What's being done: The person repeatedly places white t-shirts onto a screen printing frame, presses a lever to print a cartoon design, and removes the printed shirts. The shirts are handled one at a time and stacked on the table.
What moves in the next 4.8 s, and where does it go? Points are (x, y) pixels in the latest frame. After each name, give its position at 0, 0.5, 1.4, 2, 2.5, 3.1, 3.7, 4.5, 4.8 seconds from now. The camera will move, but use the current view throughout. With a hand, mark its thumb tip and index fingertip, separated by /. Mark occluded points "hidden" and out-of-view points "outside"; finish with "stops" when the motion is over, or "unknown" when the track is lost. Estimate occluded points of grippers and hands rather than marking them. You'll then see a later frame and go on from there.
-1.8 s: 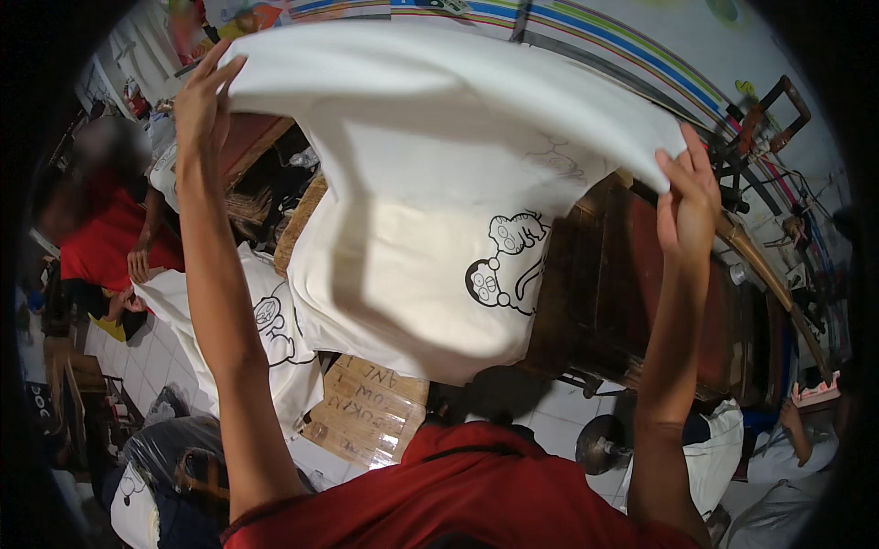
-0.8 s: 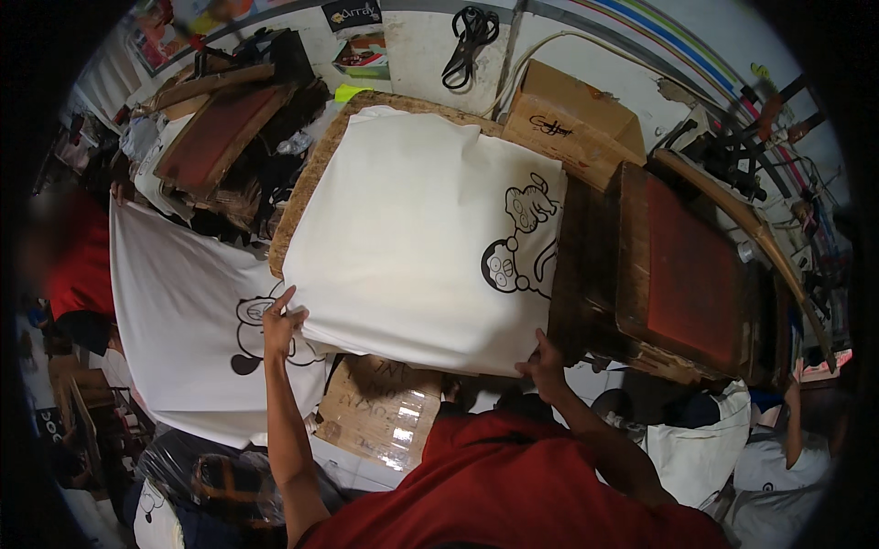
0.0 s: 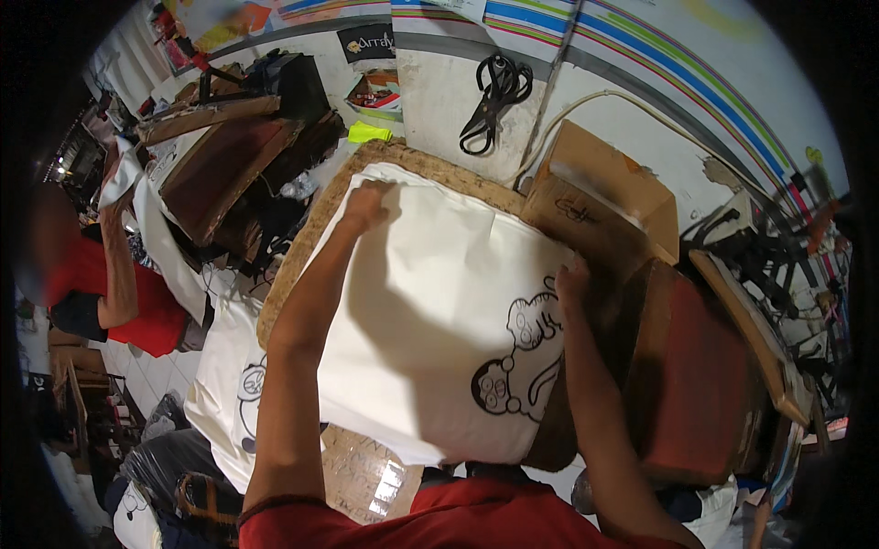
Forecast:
white t-shirt with cartoon print: (439, 316) (428, 317) (431, 314) (416, 309) stops
white t-shirt with cartoon print: (714, 511) (714, 511) (714, 511) (714, 511) (714, 511) outside outside outside (716, 513)
left hand: (390, 204)/(391, 185) (395, 221)/(403, 216) (453, 240)/(448, 210) (494, 416)/(491, 382) (591, 522)/(596, 510) (663, 534)/(662, 533) outside/(702, 548) unknown
right hand: (561, 263)/(574, 254) (565, 262)/(572, 259) (530, 263)/(552, 253) (474, 461)/(475, 409) (670, 537)/(675, 532) outside outside unknown

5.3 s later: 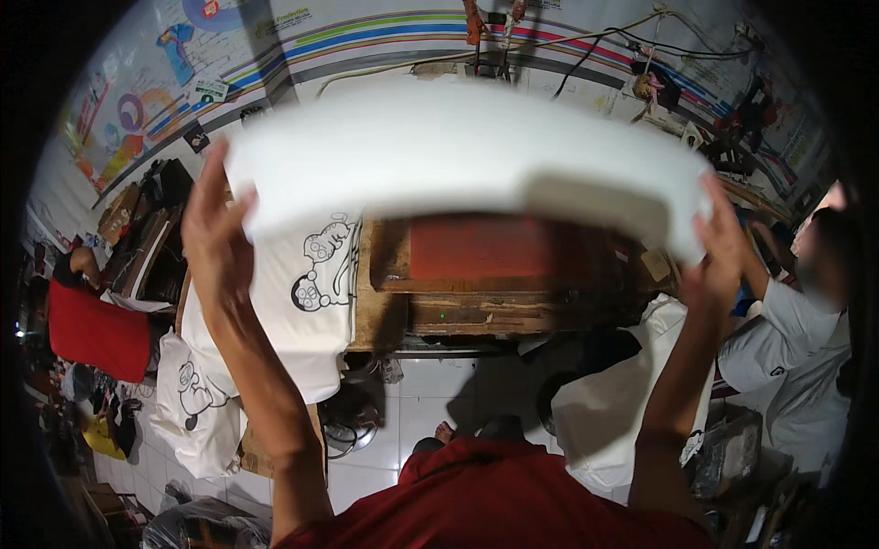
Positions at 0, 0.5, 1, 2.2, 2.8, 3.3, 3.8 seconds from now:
white t-shirt with cartoon print: (467, 151) (456, 228) (448, 240) (396, 203) stops
heat press lid with lever: (501, 125) (501, 125) (501, 125) (494, 172) (481, 193) (488, 188) (485, 187)
left hand: (255, 191)/(230, 153) (349, 282)/(350, 269) (330, 319)/(331, 305) (342, 221)/(324, 213) (551, 178)/(530, 160) (534, 178)/(524, 160) (517, 190)/(517, 171)
right hand: (701, 220)/(706, 181) (554, 284)/(553, 274) (544, 323)/(542, 317) (535, 46)/(533, 40) (524, 221)/(504, 204) (524, 225)/(510, 207) (519, 233)/(514, 222)

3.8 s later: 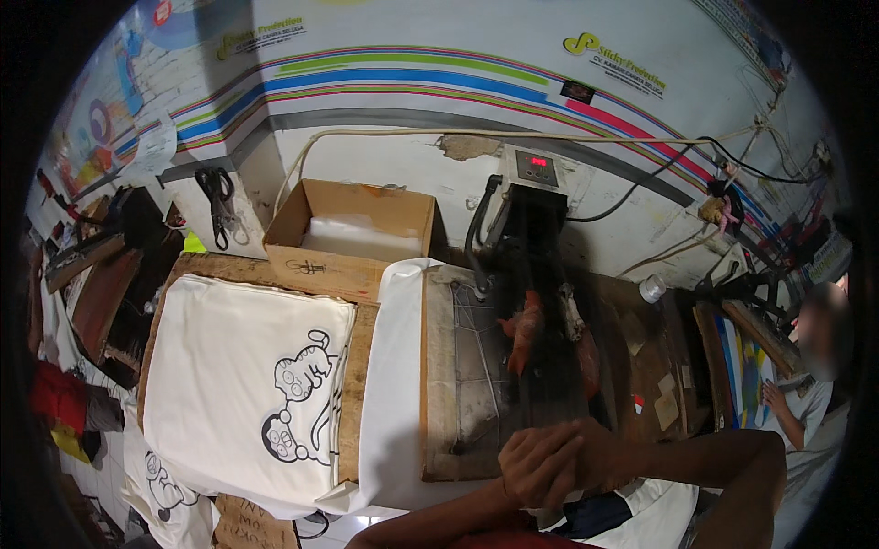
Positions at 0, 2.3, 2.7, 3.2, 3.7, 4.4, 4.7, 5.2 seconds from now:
white t-shirt with cartoon print: (396, 391) (442, 482) (194, 500) (178, 357) (162, 378) (236, 408) (234, 399) (232, 395)
heat press lid with lever: (515, 377) (558, 306) stops
left hand: (566, 460)/(576, 438) (207, 506)/(210, 497) unknown
right hand: (546, 475)/(543, 455) (569, 524)/(580, 496) (398, 500)/(473, 390) (221, 294)/(275, 226) (239, 450)/(275, 389) (319, 501)/(339, 465) (320, 507)/(336, 467) (335, 503)/(344, 481)

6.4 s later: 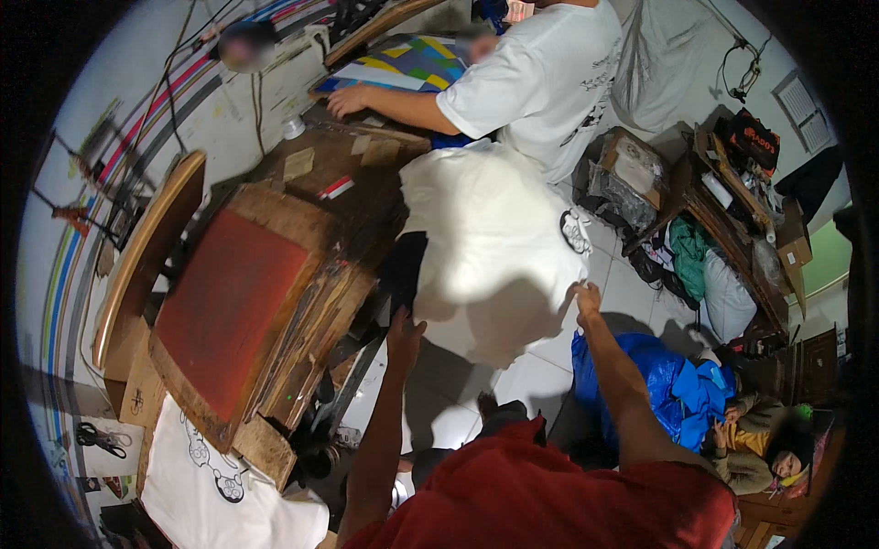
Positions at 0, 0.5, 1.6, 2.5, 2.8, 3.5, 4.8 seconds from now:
white t-shirt with cartoon print: (494, 247) (496, 250) (523, 224) (335, 327) (233, 379) (106, 330) (269, 344)
left hand: (418, 321)/(412, 314) (404, 316)/(397, 315) (576, 90)/(571, 85) (158, 530)/(153, 519) unknown
right hand: (574, 286)/(576, 283) (604, 294)/(597, 295) (604, 268)/(601, 274) (505, 148)/(500, 101) (358, 76)/(350, 27) (176, 98)/(172, 64) (344, 346)/(335, 340)

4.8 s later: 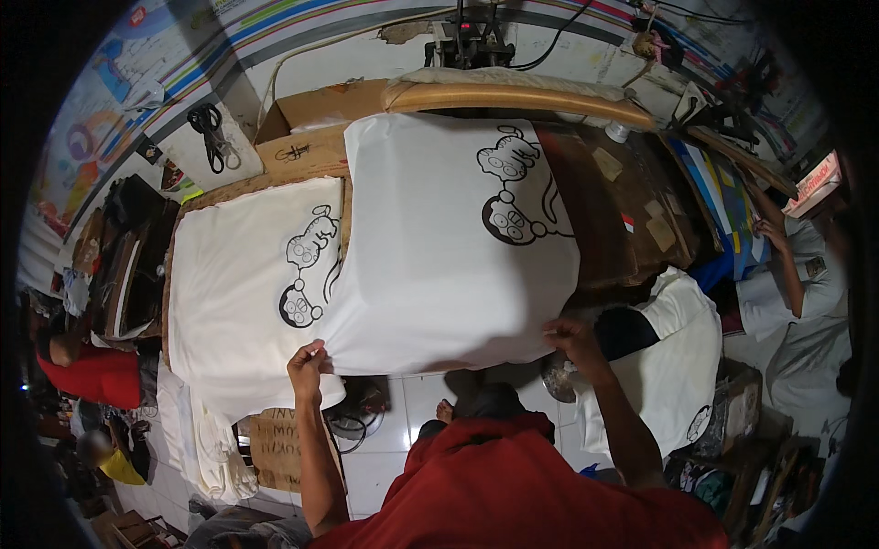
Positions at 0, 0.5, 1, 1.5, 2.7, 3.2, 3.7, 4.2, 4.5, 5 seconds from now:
white t-shirt with cartoon print: (450, 247) (457, 245) (388, 257) (388, 257) (388, 257) (388, 257) (452, 244) (454, 239) (447, 241) (360, 280)
heat press lid with lever: (515, 96) (506, 120) (497, 147) (461, 137) (466, 155) (485, 159) (497, 119) (526, 102) stops
left hand: (321, 351)/(322, 344) (381, 276)/(365, 259) (321, 207)/(296, 196) (570, 168)/(544, 133) (525, 182)/(522, 151) (480, 99)/(456, 80) (367, 297)/(378, 306) (380, 330)/(396, 326) (315, 322)/(318, 311) (152, 362)/(143, 348)

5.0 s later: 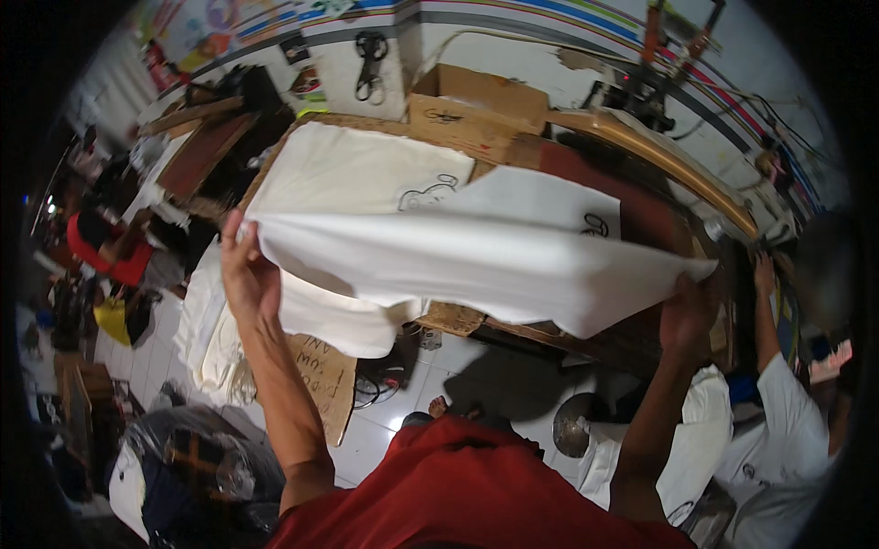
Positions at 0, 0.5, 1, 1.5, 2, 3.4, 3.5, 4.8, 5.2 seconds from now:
white t-shirt with cartoon print: (474, 254) (341, 191) (302, 92) (311, 222) (342, 248) (365, 231) (366, 230) (360, 217) (360, 217)
left hand: (244, 226)/(237, 210) (153, 157)/(147, 139) (170, 81)/(168, 64) (202, 205)/(199, 183) (243, 276)/(242, 256) (301, 132)/(302, 120) (297, 129)/(296, 116) unknown
right hand: (681, 281)/(697, 253) (520, 96)/(528, 67) (435, 44)/(478, 22) (398, 223)/(428, 184) (400, 328)/(427, 303) (470, 173)/(481, 172) (470, 171)/(481, 171) (364, 346)/(367, 322) (568, 446)/(579, 436)

